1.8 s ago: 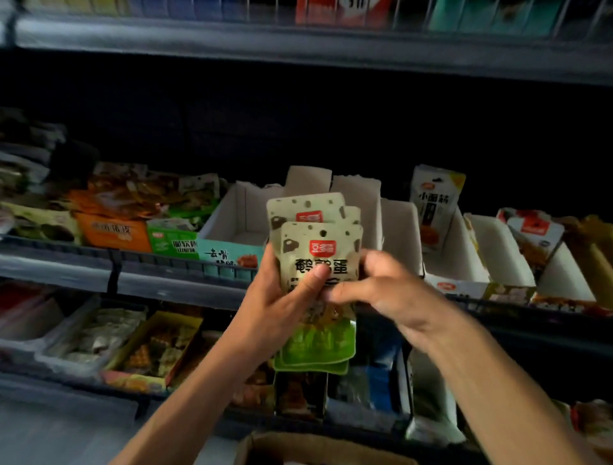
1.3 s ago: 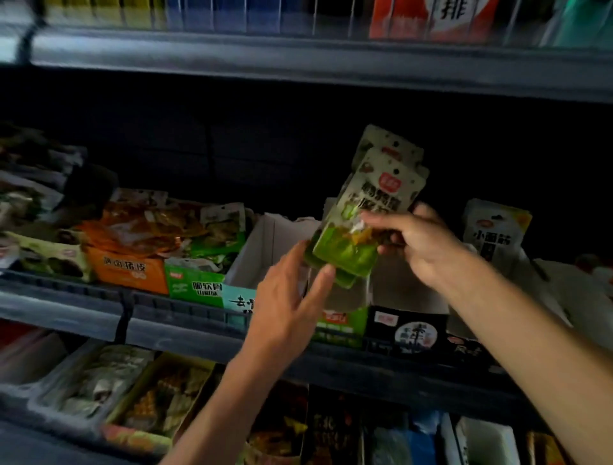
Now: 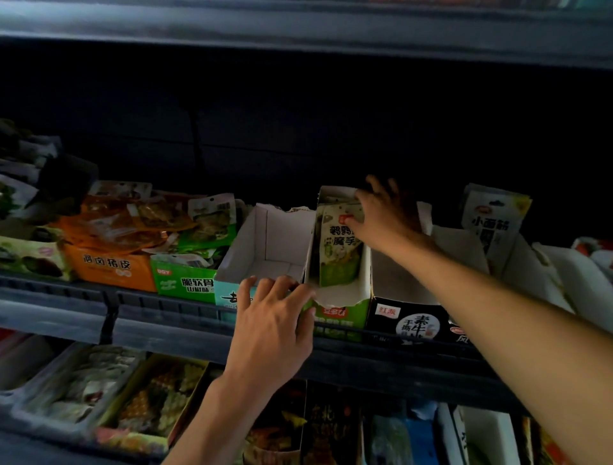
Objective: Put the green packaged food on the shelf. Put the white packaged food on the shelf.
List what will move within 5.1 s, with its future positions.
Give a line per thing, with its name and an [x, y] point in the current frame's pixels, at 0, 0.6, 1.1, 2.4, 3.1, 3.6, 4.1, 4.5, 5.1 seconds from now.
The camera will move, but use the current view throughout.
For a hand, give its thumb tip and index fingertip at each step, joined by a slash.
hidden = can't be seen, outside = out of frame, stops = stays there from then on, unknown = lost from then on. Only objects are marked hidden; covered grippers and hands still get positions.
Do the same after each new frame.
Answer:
left hand: [310, 310]/[310, 301] [310, 309]/[310, 302] [316, 318]/[310, 279] outside outside outside outside outside/[333, 462] outside
right hand: [343, 217]/[352, 187] [339, 215]/[355, 194] [342, 239]/[362, 190] outside outside outside outside outside [586, 428]/[529, 421]

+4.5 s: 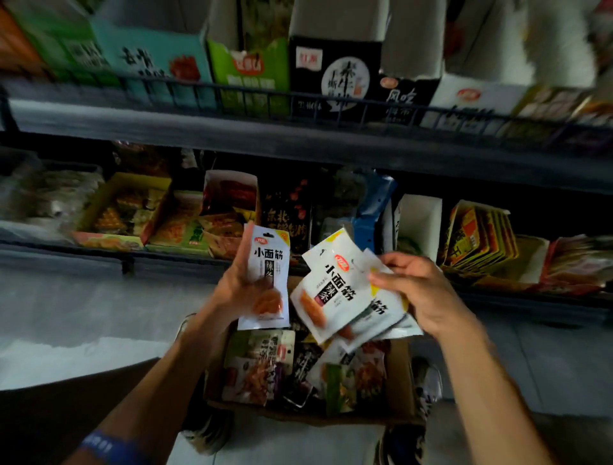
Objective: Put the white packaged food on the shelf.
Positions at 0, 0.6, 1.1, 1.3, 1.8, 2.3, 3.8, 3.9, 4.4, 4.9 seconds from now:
white spicy strip packet: [265, 278] [389, 209] [376, 66] outside outside outside outside outside outside outside
white spicy strip packet: [395, 316] [469, 208] [513, 102] outside outside outside hidden hidden hidden hidden
white spicy strip packet: [332, 290] [475, 158] [486, 0] outside outside outside outside outside outside hidden
white spicy strip packet: [372, 307] [470, 184] [491, 43] [409, 65] [389, 44] [397, 50] [391, 80] [394, 89] outside outside
left hand: [271, 287]/[271, 232] [394, 216]/[397, 213] [395, 83]/[383, 82] outside outside outside outside [437, 2]/outside [398, 20]/outside [376, 27]/outside
right hand: [371, 281]/[370, 265] [472, 130]/[425, 143] [461, 115]/[435, 99] outside outside [481, 23]/[475, 13] outside outside outside outside

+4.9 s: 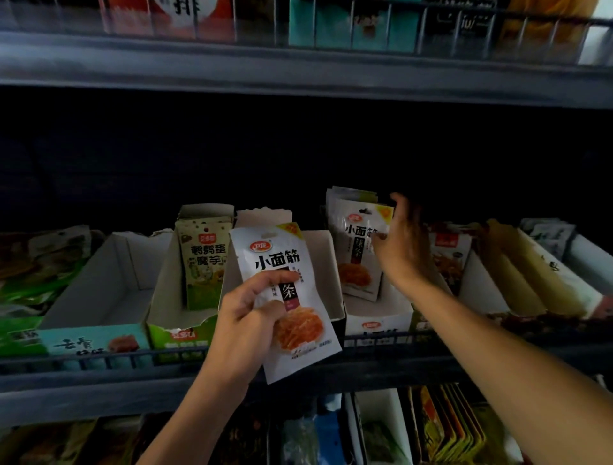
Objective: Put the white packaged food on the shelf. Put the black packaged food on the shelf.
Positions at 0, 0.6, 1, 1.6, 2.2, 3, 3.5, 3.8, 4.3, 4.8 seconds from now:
white spicy strip packet: [360, 249] [355, 241] [356, 222] [356, 222] hidden hidden hidden hidden hidden hidden
white spicy strip packet: [285, 301] [294, 306] [324, 297] [370, 220] [356, 244] stops
left hand: [283, 308]/[305, 279] [290, 315]/[315, 286] [323, 318]/[271, 231] [328, 320]/[329, 323] [326, 377]/[334, 323] outside outside outside outside outside
right hand: [374, 232]/[389, 197] [363, 281]/[347, 242] [335, 271]/[330, 259] [384, 224]/[385, 214] [367, 300]/[395, 256] outside outside outside outside outside

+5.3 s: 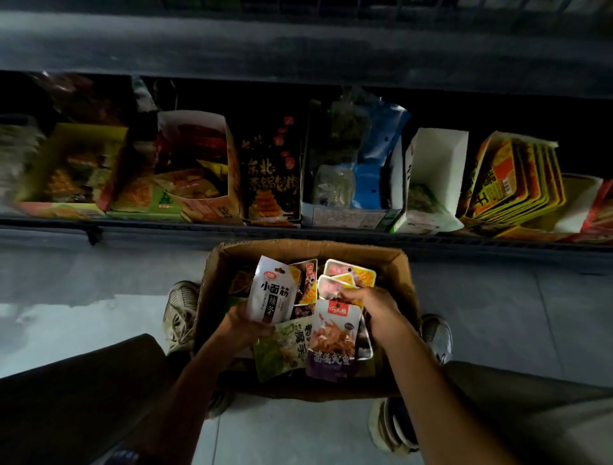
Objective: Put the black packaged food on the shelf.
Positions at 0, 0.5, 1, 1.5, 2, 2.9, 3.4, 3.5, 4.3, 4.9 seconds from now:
white spicy strip packet: [271, 295] [263, 453] [263, 453] [263, 453] [263, 453] [263, 453] [263, 453] [263, 453] [263, 453] hidden
bunch of black snack packets: [347, 292] [379, 273] [382, 253] [376, 267] [359, 252] [404, 170] [417, 193] [384, 197] [454, 5] hidden
yellow konjac snack packet: hidden hidden hidden hidden hidden hidden [262, 248] [253, 234] [193, 141] [146, 68]
gold fish snack packet: hidden [320, 264] [310, 239] [300, 299] [295, 258] [274, 77] [271, 128] [247, 68] hidden outside
left hand: [276, 339]/[276, 316] [313, 250]/[301, 222] [325, 268]/[313, 233] [311, 283]/[299, 239] [336, 233]/[360, 237] [313, 107]/[365, 117] [263, 21]/outside [285, 23]/outside unknown
right hand: [339, 291]/[343, 288] [401, 242]/[398, 224] [415, 228]/[406, 215] [413, 248]/[385, 240] [407, 212]/[406, 186] [442, 156]/[443, 110] [469, 160]/[448, 114] [441, 169]/[412, 124] unknown

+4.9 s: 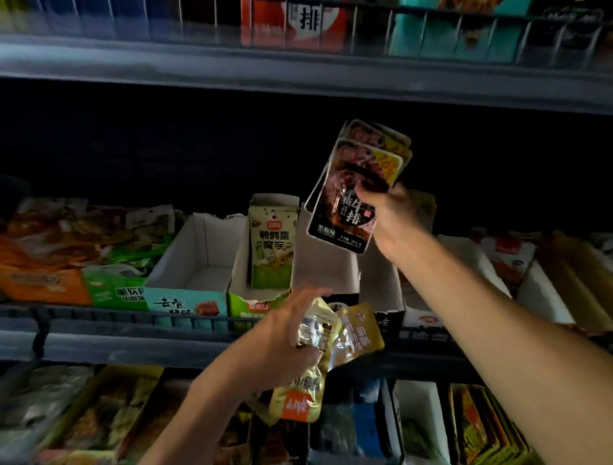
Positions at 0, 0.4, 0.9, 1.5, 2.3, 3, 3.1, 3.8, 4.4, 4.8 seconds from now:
bunch of black snack packets: [356, 188] [326, 206] [329, 218] [321, 247] stops
yellow konjac snack packet: [352, 335] [351, 334] [355, 333] [355, 333] [351, 307] [430, 315] [437, 315] [469, 231] [461, 258] [461, 258]
yellow konjac snack packet: [262, 405] [260, 405] [263, 404] [262, 405] [253, 393] [318, 427] [324, 425] [378, 410] [422, 399] [364, 404]
gold fish snack packet: [306, 362] [303, 360] [307, 360] [305, 361] [297, 340] [351, 378] [358, 378] [405, 361] [443, 347] [422, 346]
left hand: [320, 343]/[335, 283] [315, 341]/[335, 293] [316, 340]/[338, 293] [314, 343]/[337, 297] [304, 335]/[290, 247] [360, 365]/[357, 324] [369, 368]/[369, 326] [474, 345]/[490, 305] [454, 339]/[427, 300] [374, 381]/[373, 349]
right hand: [348, 194]/[358, 182] [325, 204]/[343, 180] [341, 217]/[352, 207] [346, 209]/[347, 195] [355, 243]/[351, 233] [431, 322]/[434, 325] [449, 318]/[450, 316] [485, 227]/[484, 213] [484, 271]/[485, 272] [422, 367]/[423, 346]

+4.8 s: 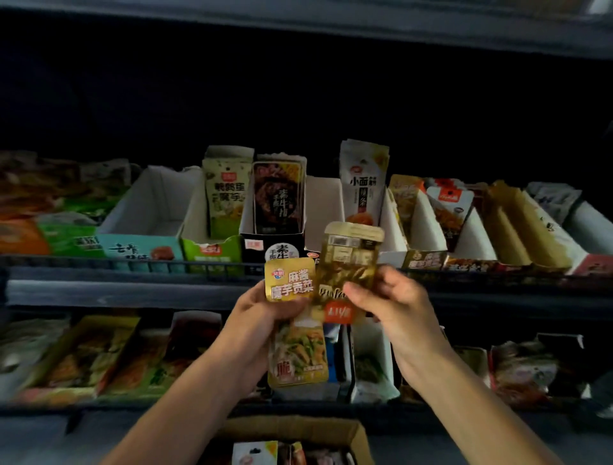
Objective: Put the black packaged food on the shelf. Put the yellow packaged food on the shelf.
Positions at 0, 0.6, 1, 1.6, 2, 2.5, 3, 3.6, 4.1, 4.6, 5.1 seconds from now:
yellow konjac snack packet: [296, 323] [275, 308] [425, 291] [512, 275] [505, 271] [498, 265] [523, 242] [413, 194] [409, 206] hidden hidden
gold fish snack packet: [347, 273] [309, 311] [466, 274] [562, 200] [512, 207] hidden hidden hidden hidden hidden hidden
left hand: [305, 304]/[308, 279] [309, 315]/[299, 278] [438, 271]/[438, 263] [511, 278]/[511, 252] [505, 277]/[505, 267] [485, 239]/[501, 224] [469, 240]/[485, 238] [352, 265]/[358, 266] [339, 297]/[347, 259] outside outside
right hand: [345, 290]/[348, 274] [340, 288]/[340, 263] [501, 259]/[497, 244] [593, 188]/[595, 178] [524, 194]/[525, 189] [531, 204]/[527, 213] [534, 240]/[531, 236] [426, 184]/[426, 171] [393, 264]/[397, 239] outside outside/[283, 459]

